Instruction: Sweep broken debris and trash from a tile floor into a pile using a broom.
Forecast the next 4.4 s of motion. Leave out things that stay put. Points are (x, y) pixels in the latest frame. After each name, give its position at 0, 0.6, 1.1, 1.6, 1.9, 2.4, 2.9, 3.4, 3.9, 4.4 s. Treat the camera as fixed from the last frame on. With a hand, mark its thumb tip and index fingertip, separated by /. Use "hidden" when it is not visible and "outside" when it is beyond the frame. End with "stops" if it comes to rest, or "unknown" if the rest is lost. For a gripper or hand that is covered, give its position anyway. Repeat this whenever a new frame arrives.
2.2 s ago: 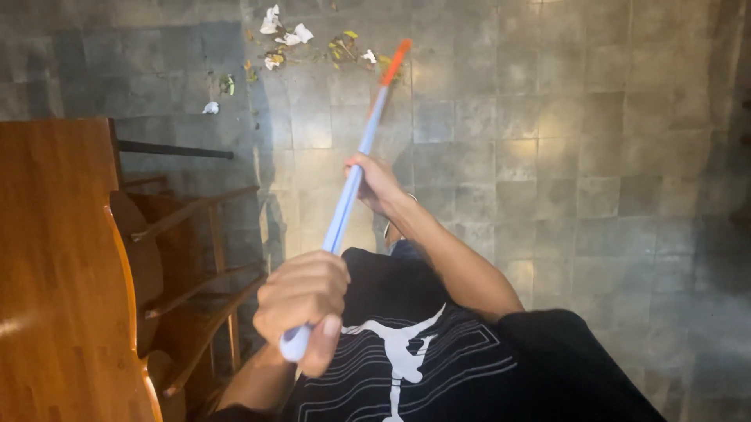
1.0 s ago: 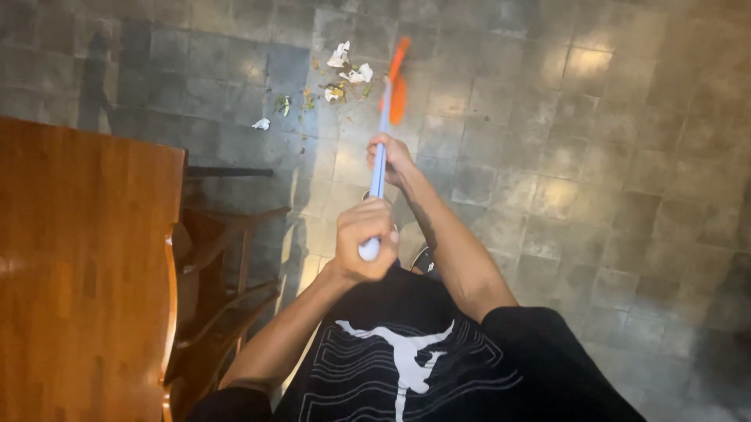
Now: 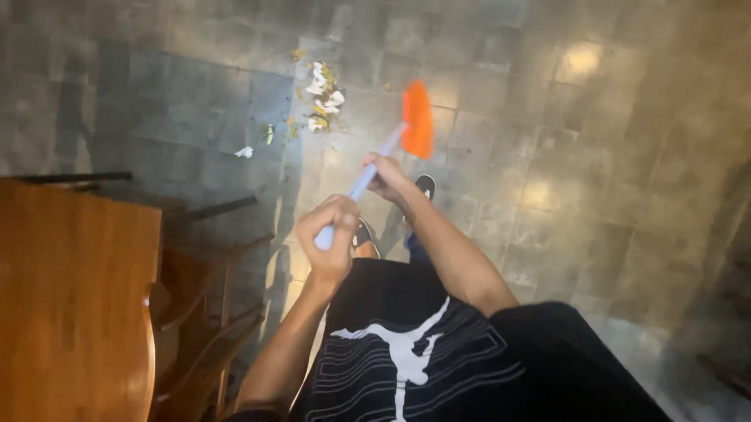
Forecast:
orange broom with pale blue handle: (383, 152) (513, 107) (467, 99) (416, 52) (396, 78) (221, 51) outside outside outside outside
pile of crumpled tissues and leaves: (322, 97) (322, 97) (322, 97) (322, 97) (322, 97) (210, 7) (251, 58) stops
left hand: (348, 208)/(343, 227) (490, 195)/(469, 214) (446, 129)/(439, 151) (445, 152)/(431, 164) (291, 88)/(298, 102) (144, 29)/(146, 50) (79, 48)/(82, 75) outside/(157, 17) outside outside
right hand: (365, 158)/(369, 163) (461, 137)/(460, 144) (430, 116)/(440, 121) (399, 92)/(398, 99) (391, 101)/(396, 104) (251, 78)/(256, 82) (225, 43)/(230, 48) (279, 37)/(283, 38) outside outside

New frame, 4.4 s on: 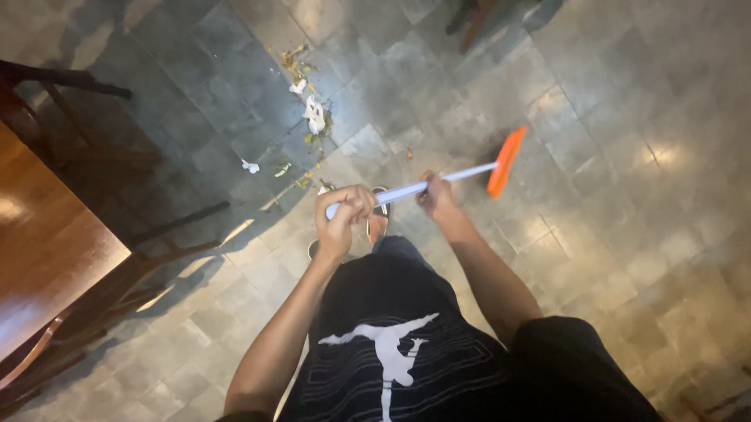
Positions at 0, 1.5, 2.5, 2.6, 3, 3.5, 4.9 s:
orange broom with pale blue handle: (437, 182) (346, 287) (405, 183) (426, 211) (446, 284) (450, 300) (295, 90)
left hand: (357, 204)/(352, 218) (367, 342)/(359, 335) (447, 195)/(413, 203) (452, 190)/(414, 200) (452, 223)/(412, 265) (446, 270)/(431, 277) (310, 73)/(293, 79)
right hand: (426, 171)/(429, 175) (360, 292)/(342, 281) (385, 165)/(406, 152) (405, 156)/(425, 140) (416, 158)/(450, 159) (433, 261)/(444, 253) outside

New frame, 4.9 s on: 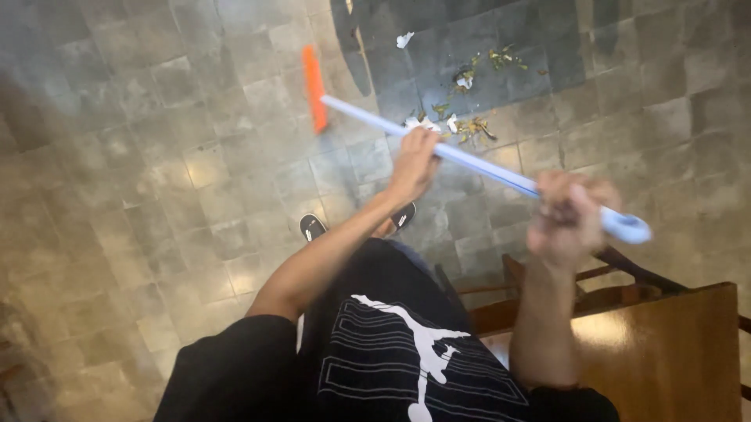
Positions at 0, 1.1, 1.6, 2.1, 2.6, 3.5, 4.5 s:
orange broom with pale blue handle: (428, 144) (562, 159) (422, 142) (370, 47) outside outside outside
left hand: (440, 158)/(441, 142) (557, 183)/(569, 166) (424, 156)/(428, 141) (376, 71)/(382, 61) (521, 51)/(532, 25) (556, 11)/outside (639, 31)/(662, 12)
right hand: (577, 192)/(580, 206) (693, 274)/(687, 282) (566, 161)/(572, 176) (458, 82)/(450, 91) (685, 35)/(656, 68) outside/(668, 23) outside

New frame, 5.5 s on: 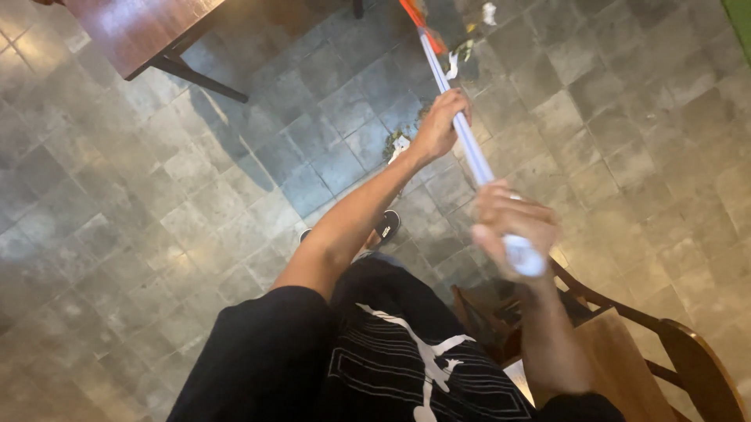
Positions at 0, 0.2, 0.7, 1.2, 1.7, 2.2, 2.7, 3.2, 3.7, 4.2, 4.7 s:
orange broom with pale blue handle: (453, 110) (455, 128) (430, 197) (492, 146) (456, 198) (475, 178) (485, 124) (438, 70) (441, 94) (425, 130) (484, 56)
pile of crumpled tissues and leaves: (401, 145) (401, 145) (401, 145) (489, 78) (494, 36) stops
small white tissue scrap: (488, 14) outside stops
left hand: (465, 122)/(466, 120) (459, 140)/(468, 129) (432, 200)/(433, 200) (491, 157)/(496, 152) (447, 198)/(452, 194) (469, 179)/(475, 171) (477, 184)/(491, 167) (457, 79)/(453, 72) outside (437, 16)/(426, 30) outside
right hand: (477, 225)/(485, 231) (584, 227)/(587, 244) (507, 201)/(518, 221) (521, 250)/(532, 264) (610, 198)/(618, 231) (468, 243)/(488, 260) (434, 180)/(454, 190) (441, 105)/(418, 96) (428, 114)/(421, 112) (424, 147)/(422, 144) (469, 83)/(463, 80)

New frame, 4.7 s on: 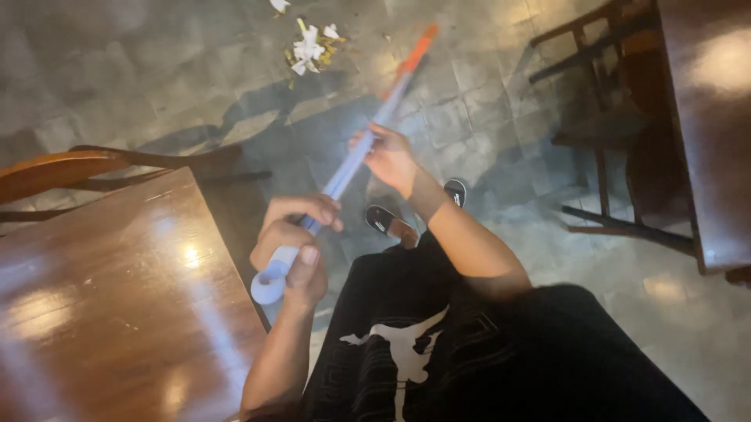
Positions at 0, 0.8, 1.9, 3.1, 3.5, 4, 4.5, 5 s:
orange broom with pale blue handle: (370, 138) (413, 58) outside outside outside (127, 27) (85, 1) (92, 36)
pile of crumpled tissues and leaves: (310, 48) (310, 48) (310, 48) outside (205, 17) stops
small white tissue scrap: (278, 5) (278, 5) (278, 5) outside outside stops
left hand: (312, 250)/(313, 248) (448, 88)/(428, 112) outside outside outside outside outside outside
right hand: (373, 125)/(367, 129) (394, 76)/(394, 79) (359, 8)/(362, 11) (176, 9)/(183, 13) (224, 11)/(228, 17) (180, 60)/(182, 64) (168, 39)/(169, 46) (154, 65)/(160, 70)

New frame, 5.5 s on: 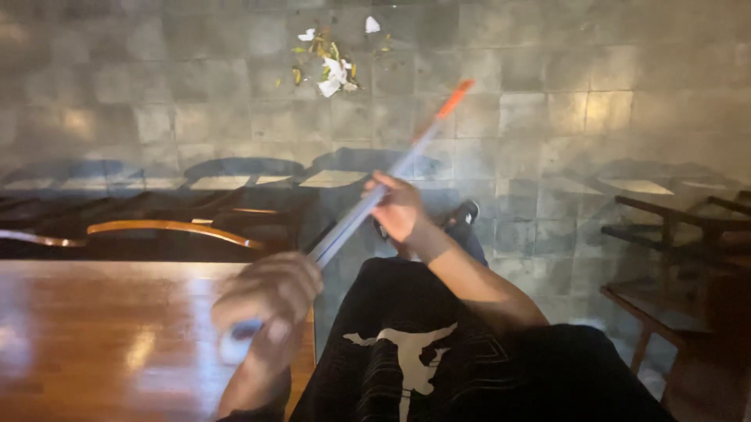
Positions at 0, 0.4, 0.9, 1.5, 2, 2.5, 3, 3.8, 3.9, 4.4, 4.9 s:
orange broom with pale blue handle: (383, 188) (516, 149) (484, 56) (613, 61) outside outside outside outside outside outside outside
left hand: (297, 323)/(286, 324) (446, 150)/(446, 160) (600, 77)/(578, 100) (573, 38)/(572, 44) (706, 3)/(683, 16) outside outside outside outside outside outside
right hand: (379, 177)/(375, 175) (503, 146)/(502, 149) (429, 78)/(430, 83) (558, 74)/(556, 86) (489, 30)/(489, 36) outside outside outside outside outside outside

